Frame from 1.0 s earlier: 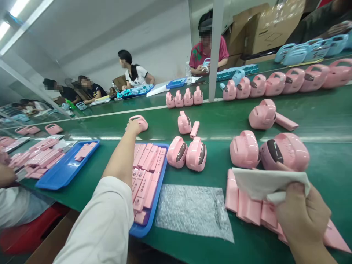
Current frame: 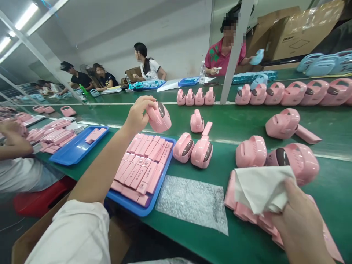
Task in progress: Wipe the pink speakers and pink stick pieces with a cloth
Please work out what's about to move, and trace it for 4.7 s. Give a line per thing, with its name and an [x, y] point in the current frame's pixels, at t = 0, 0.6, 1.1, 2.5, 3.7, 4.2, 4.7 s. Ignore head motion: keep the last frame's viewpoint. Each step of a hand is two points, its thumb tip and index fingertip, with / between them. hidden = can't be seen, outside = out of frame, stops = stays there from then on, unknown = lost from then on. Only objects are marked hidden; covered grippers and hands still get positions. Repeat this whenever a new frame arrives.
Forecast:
white wiping cloth: [261, 188] [222, 194] [192, 205] [190, 201] [205, 198] [187, 197] [204, 196]
pink speaker with handle: [159, 117] [197, 208] [182, 193] [177, 192] [184, 198] [173, 191] [183, 201]
left hand: [147, 112]/[156, 110] [190, 224]/[193, 188] [175, 198]/[180, 172] [176, 197]/[184, 173] [173, 188]/[191, 180] [169, 182]/[184, 175] [168, 178]/[186, 176]
right hand: [269, 182]/[272, 181] [227, 193]/[216, 185] [189, 229]/[180, 206] [194, 223]/[184, 203] [206, 210]/[197, 187] [186, 226]/[176, 205] [209, 202]/[195, 185]

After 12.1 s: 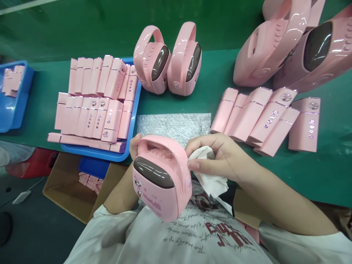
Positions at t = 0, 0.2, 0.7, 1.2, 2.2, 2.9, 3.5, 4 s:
white wiping cloth: [209, 173] [210, 174] [212, 172] [213, 173] hidden outside [296, 67] [191, 169]
pink speaker with handle: [161, 178] [161, 179] [173, 166] [176, 166] hidden outside outside outside
pink speaker with handle: [265, 51] [265, 51] [265, 51] [265, 51] [265, 51] [265, 51] [279, 20] [157, 144]
right hand: [185, 172]/[184, 164] [184, 173]/[186, 165] [189, 154]/[189, 158] [185, 163]/[189, 160] unknown

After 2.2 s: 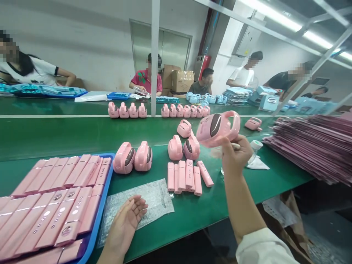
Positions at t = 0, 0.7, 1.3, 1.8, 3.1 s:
white wiping cloth: [227, 150] [212, 155] [184, 156] [164, 208] [177, 229]
pink speaker with handle: [217, 130] [205, 147] stops
pink speaker with handle: [175, 149] [175, 149] [174, 149] [146, 197] [135, 208]
left hand: [138, 200]/[139, 196] [140, 202]/[141, 200] [139, 204]/[140, 201] [156, 218]/[145, 197] [120, 205]/[127, 196]
right hand: [221, 136]/[224, 142] [208, 142]/[211, 139] [172, 141]/[182, 146] [145, 199]/[157, 198] [182, 218]/[171, 206]

